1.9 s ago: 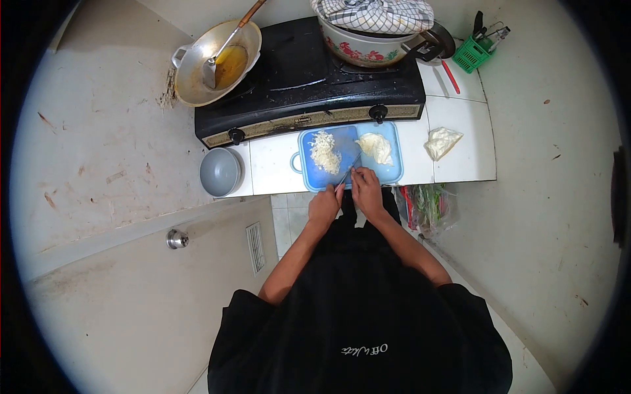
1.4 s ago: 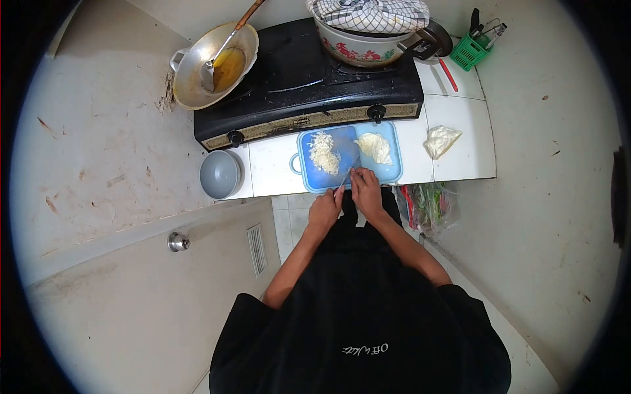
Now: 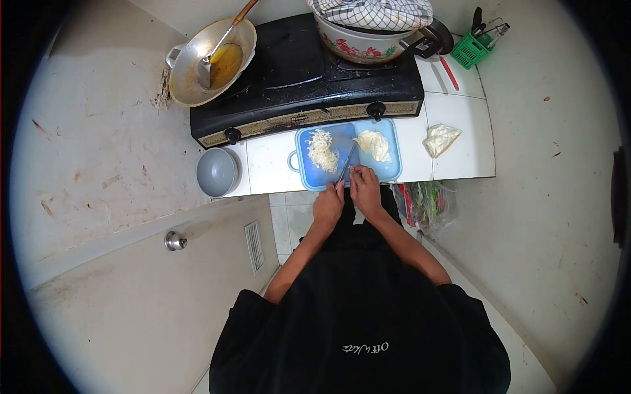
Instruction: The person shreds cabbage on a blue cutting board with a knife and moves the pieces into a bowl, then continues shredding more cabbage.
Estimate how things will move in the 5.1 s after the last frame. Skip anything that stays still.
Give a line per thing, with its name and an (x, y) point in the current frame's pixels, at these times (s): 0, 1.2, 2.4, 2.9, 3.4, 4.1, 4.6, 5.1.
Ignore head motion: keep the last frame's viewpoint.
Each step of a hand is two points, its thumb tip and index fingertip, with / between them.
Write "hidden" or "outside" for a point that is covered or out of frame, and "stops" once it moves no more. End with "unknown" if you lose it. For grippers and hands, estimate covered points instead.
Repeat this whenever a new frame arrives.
kitchen knife with black handle: (344, 171) (348, 174) (348, 173) (345, 170) (346, 173) (334, 165) (303, 154) (306, 162)
left hand: (342, 183)/(333, 191) (344, 186)/(335, 194) (345, 185)/(336, 194) (342, 181)/(334, 190) (343, 185)/(336, 195) (332, 178)/(325, 186) (301, 166)/(293, 177) (304, 174)/(298, 184)
right hand: (352, 178)/(352, 170) (351, 178)/(351, 170) (351, 178)/(351, 169) (352, 178)/(351, 168) (351, 179)/(352, 169) (343, 177)/(345, 163) (325, 143)/(326, 126) (321, 143)/(318, 131)

